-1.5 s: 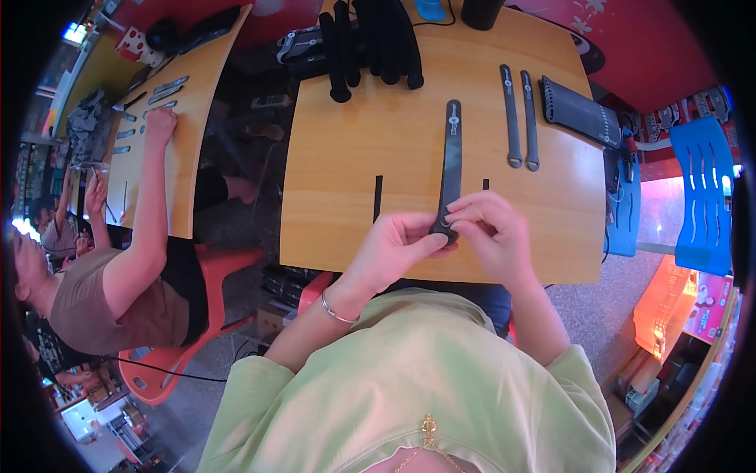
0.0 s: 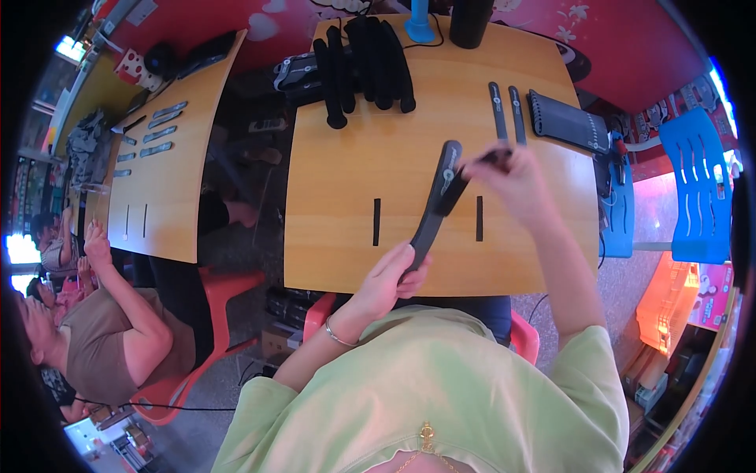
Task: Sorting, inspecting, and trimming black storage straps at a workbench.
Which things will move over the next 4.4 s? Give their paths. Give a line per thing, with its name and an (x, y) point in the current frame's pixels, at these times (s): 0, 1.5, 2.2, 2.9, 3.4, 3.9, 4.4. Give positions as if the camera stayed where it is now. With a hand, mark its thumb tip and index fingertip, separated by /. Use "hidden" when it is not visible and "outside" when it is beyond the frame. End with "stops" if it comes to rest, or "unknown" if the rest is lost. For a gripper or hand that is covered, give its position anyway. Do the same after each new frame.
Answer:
stack of black storage straps: (435, 207) (399, 194) (391, 178) (390, 139) (355, 145) (337, 168) (333, 173)
black storage strap: (461, 181) (481, 125) stops
left hand: (410, 243)/(427, 258) (388, 227)/(407, 236) (407, 215)/(427, 200) (442, 211)/(447, 177) (430, 196)/(432, 167) (414, 192)/(413, 165) (421, 192)/(415, 162)
right hand: (474, 163)/(468, 157) (491, 167)/(492, 146) (497, 183)/(487, 170) (483, 212)/(474, 199) (474, 214)/(469, 203) (450, 216)/(452, 206) (459, 208)/(455, 202)

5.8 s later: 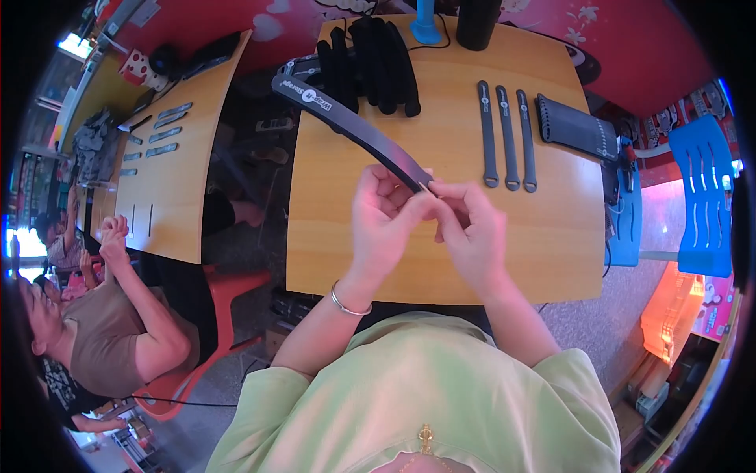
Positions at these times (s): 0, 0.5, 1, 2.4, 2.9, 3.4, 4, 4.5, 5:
stack of black storage straps: (358, 130) (370, 153) (421, 151) (439, 198) (394, 236) (409, 207) (390, 188) (370, 178) (358, 168)
black storage strap: hidden hidden hidden (467, 193) (544, 59) (453, 101) (460, 112) (464, 121) (463, 120)
thin wooden pick: (428, 192) (424, 227) (439, 218) hidden (565, 48) (512, 81) (460, 117) (458, 147) (455, 186)
left hand: (430, 191)/(409, 170) (428, 233)/(417, 201) (429, 237)/(416, 223) (418, 248)/(440, 258) (355, 280)/(385, 296) (381, 246)/(413, 268) (378, 226)/(413, 235) (391, 215)/(417, 190) (408, 203)/(409, 168)
right hand: (437, 201)/(437, 185) (440, 231)/(438, 223) (461, 220)/(465, 216) (487, 173)/(490, 170) (561, 55)/(564, 54) (473, 139)/(474, 133) (463, 132)/(467, 111) (466, 141)/(468, 111) (472, 190)/(463, 169)

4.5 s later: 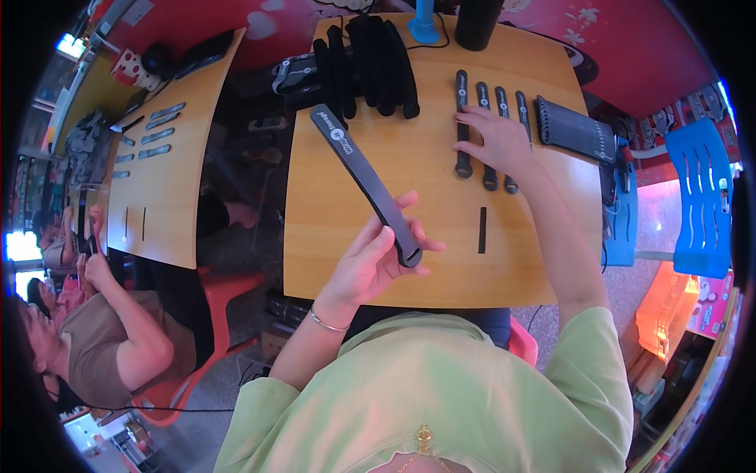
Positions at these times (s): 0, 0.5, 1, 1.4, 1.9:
stack of black storage straps: (369, 183) (356, 174) (376, 184) (359, 190) (346, 222)
thin wooden pick: (456, 150) (454, 191) (448, 242) stops
left hand: (391, 222)/(416, 195) (408, 210)/(408, 173) (430, 218)/(430, 185) (438, 223)/(429, 187) (443, 228)/(429, 196)
right hand: (464, 143)/(466, 113) (473, 196)/(463, 175) (463, 253)/(463, 241) stops

